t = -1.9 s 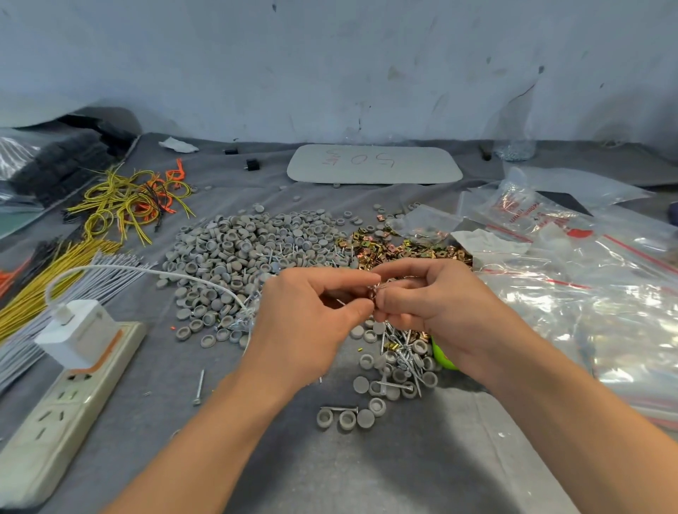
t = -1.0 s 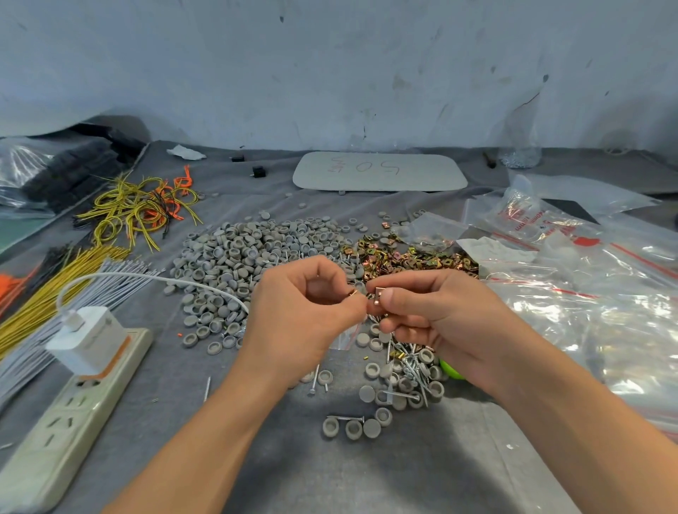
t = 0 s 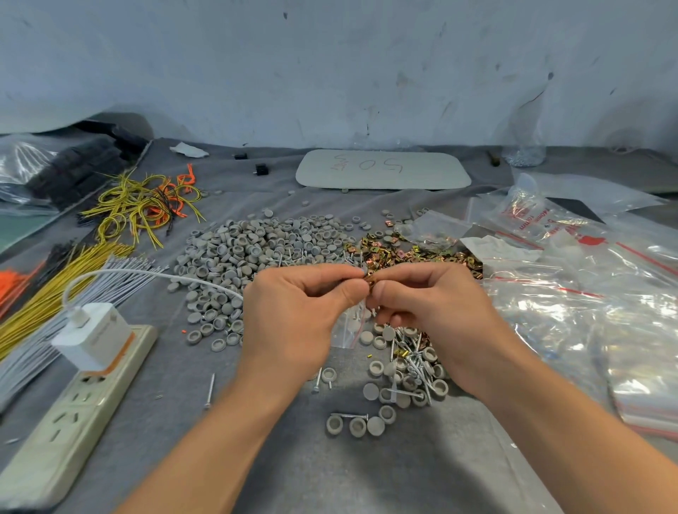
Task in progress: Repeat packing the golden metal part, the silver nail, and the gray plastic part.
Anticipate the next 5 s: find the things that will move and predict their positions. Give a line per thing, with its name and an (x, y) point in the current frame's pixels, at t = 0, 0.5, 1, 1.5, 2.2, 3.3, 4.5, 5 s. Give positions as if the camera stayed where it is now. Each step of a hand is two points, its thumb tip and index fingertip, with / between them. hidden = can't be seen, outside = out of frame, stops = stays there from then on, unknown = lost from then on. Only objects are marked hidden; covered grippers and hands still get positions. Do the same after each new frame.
clear zip bag with red seal: (350, 321) (343, 328) (352, 296) (335, 306) (336, 289) (350, 307) (355, 298) (353, 307)
left hand: (367, 284)/(368, 267) (366, 266)/(369, 256) (357, 285)/(351, 272) (329, 294)/(337, 264) (323, 281)/(331, 254) (346, 288)/(366, 249) (324, 269)/(322, 269) (341, 269)/(341, 264)
right hand: (367, 295)/(362, 286) (359, 287)/(344, 275) (382, 299)/(380, 296) (324, 297)/(332, 300) (398, 348)/(402, 350) (352, 301)/(354, 302) (384, 263)/(379, 269) (376, 256)/(371, 268)

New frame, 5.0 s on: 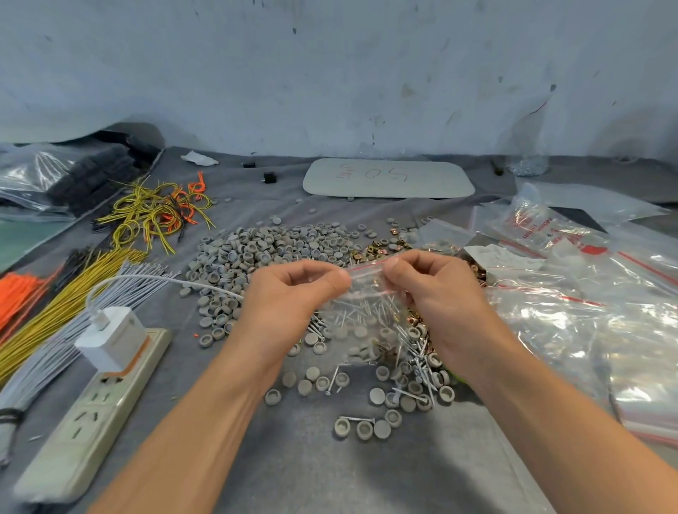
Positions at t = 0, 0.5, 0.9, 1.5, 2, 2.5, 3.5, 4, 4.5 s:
clear zip bag with red seal: (360, 313) (356, 322) (356, 319) (360, 312) (360, 314) (375, 283) (545, 314) (551, 335) (551, 335)
left hand: (349, 276)/(349, 272) (353, 286)/(353, 279) (349, 282)/(347, 274) (339, 273)/(338, 272) (341, 277)/(332, 273) (356, 307)/(371, 299) (602, 398)/(600, 349) (609, 418)/(581, 347) (597, 418)/(602, 377)
right hand: (382, 264)/(378, 275) (355, 275)/(358, 290) (360, 277)/(359, 283) (381, 272)/(388, 282) (381, 270)/(382, 284) (390, 252)/(374, 262) (583, 349)/(595, 365) (637, 391)/(636, 359) (671, 432)/(635, 413)

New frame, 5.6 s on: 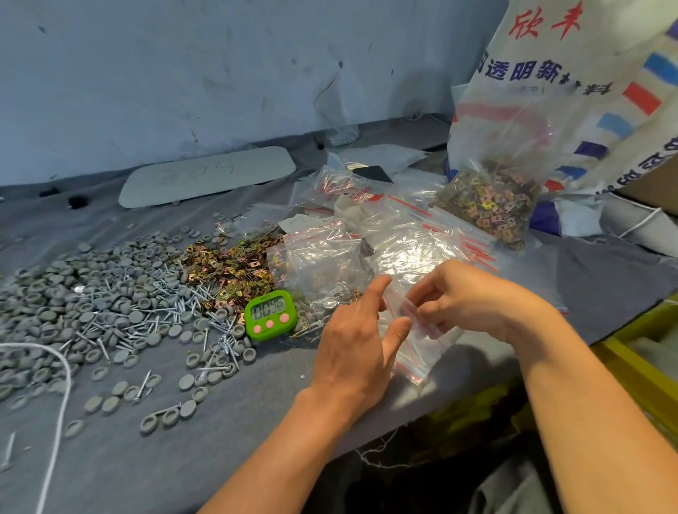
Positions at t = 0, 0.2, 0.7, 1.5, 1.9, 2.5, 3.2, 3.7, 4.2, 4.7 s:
clear zip bag with red seal: (422, 326) (420, 336) (409, 236) (261, 239) (85, 288) (79, 325) (92, 339) (117, 331) (83, 293) (73, 329)
left hand: (409, 317)/(389, 273) (402, 319)/(388, 291) (386, 321)/(380, 329) (236, 260)/(249, 252) (92, 285)/(100, 288) (109, 315)/(85, 328) (119, 325)/(101, 332) (91, 313)/(87, 314) (122, 324)/(120, 291) (141, 323)/(130, 270)
right hand: (414, 315)/(403, 318) (408, 328)/(401, 324) (447, 224)/(439, 211) (274, 266)/(262, 242) (109, 321)/(67, 276) (76, 307)/(74, 331) (107, 305)/(116, 335) (130, 304)/(143, 309) (112, 309)/(94, 292) (133, 290)/(125, 305)

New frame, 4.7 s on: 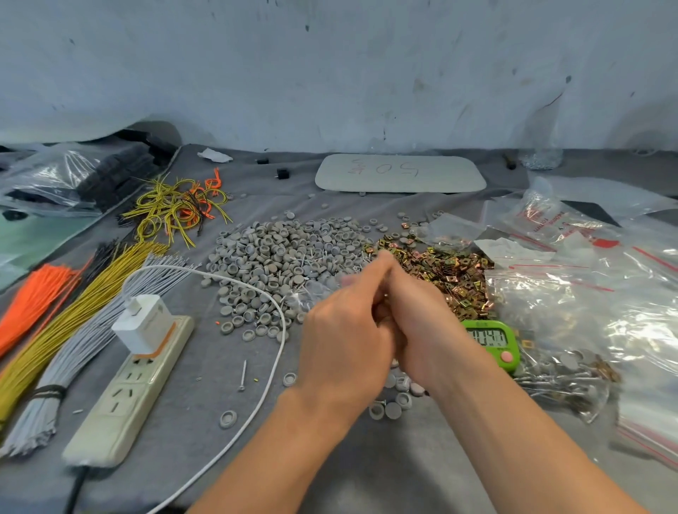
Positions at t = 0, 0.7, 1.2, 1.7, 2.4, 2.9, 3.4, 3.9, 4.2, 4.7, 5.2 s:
clear zip bag with red seal: (321, 295) (354, 294) (277, 257) (272, 258) (315, 277) (346, 304) (355, 303) (355, 298) (354, 293) (307, 274) (346, 284)
handful of gray plastic caps: hidden hidden hidden hidden (381, 260) (376, 289) (379, 300) (381, 298) (405, 276) (406, 269) (394, 265)
left hand: (380, 311)/(396, 260) (336, 317)/(352, 263) (298, 268)/(270, 242) (286, 264)/(262, 242) (320, 293)/(307, 262) (364, 314)/(354, 285) (381, 322)/(366, 287) (386, 319)/(368, 284) (373, 314)/(363, 281) (304, 253)/(325, 242) (358, 304)/(356, 270)
right hand: (368, 274)/(353, 284) (362, 262)/(342, 280) (317, 246)/(320, 225) (291, 254)/(293, 242) (363, 243)/(353, 240) (355, 281)/(348, 281) (366, 289)/(350, 292) (364, 282)/(355, 287) (386, 268)/(370, 262) (388, 248)/(375, 247) (361, 251)/(364, 246)

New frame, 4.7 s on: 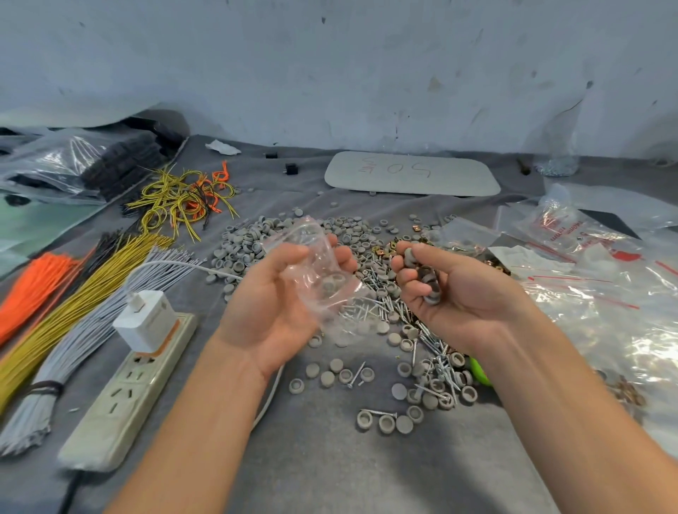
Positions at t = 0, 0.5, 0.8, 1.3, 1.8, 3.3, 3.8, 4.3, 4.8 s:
clear zip bag with red seal: (321, 278) (360, 289) (368, 291) (370, 293) (374, 291) (375, 292) (324, 270) (265, 256) (279, 268)
handful of gray plastic caps: (424, 276) (413, 271) (412, 268) (410, 263) hidden hidden hidden hidden hidden
left hand: (319, 256)/(340, 244) (372, 311)/(372, 275) (401, 307)/(384, 270) (390, 310)/(379, 280) (402, 310)/(385, 281) (410, 304)/(395, 279) (336, 270)/(340, 244) (271, 251)/(267, 225) (258, 247)/(292, 214)
right hand: (405, 253)/(391, 252) (378, 255)/(381, 250) (372, 278)/(359, 269) (380, 276)/(384, 270) (371, 257)/(369, 264) (364, 239)/(380, 282) (372, 260)/(365, 273) (346, 237)/(327, 244) (388, 289)/(367, 275)

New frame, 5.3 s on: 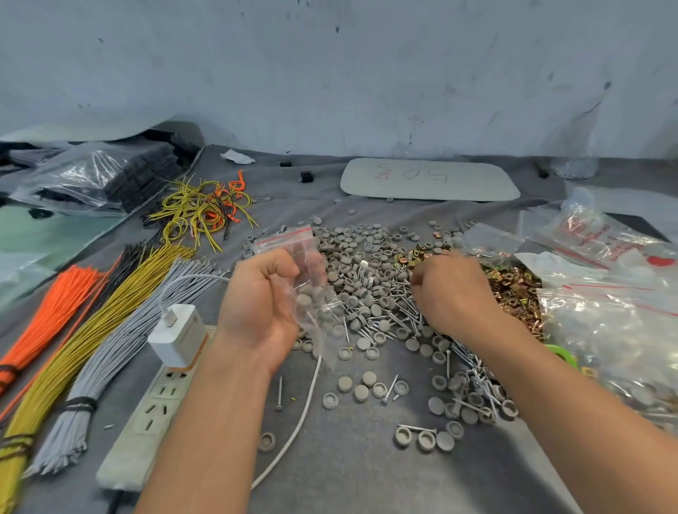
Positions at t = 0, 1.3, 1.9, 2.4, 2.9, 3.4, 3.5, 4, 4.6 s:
clear zip bag with red seal: (305, 284) (325, 291) (373, 289) (409, 311) (374, 284) (351, 270) (352, 267) (358, 276) (390, 296)
silver nail: hidden hidden hidden hidden hidden hidden hidden (412, 299) (436, 262)
left hand: (304, 276)/(317, 247) (331, 288)/(334, 253) (378, 315)/(377, 274) (418, 319)/(417, 290) (395, 295)/(383, 262) (372, 281)/(356, 246) (374, 281)/(356, 248) (377, 298)/(364, 261) (400, 318)/(393, 279)
right hand: (419, 288)/(418, 293) (411, 320)/(408, 330) (423, 276)/(429, 300) (425, 307)/(431, 319) (446, 265)/(435, 264) (414, 323)/(419, 314) (419, 329)/(416, 319) (414, 302)/(413, 305) (434, 265)/(423, 257)

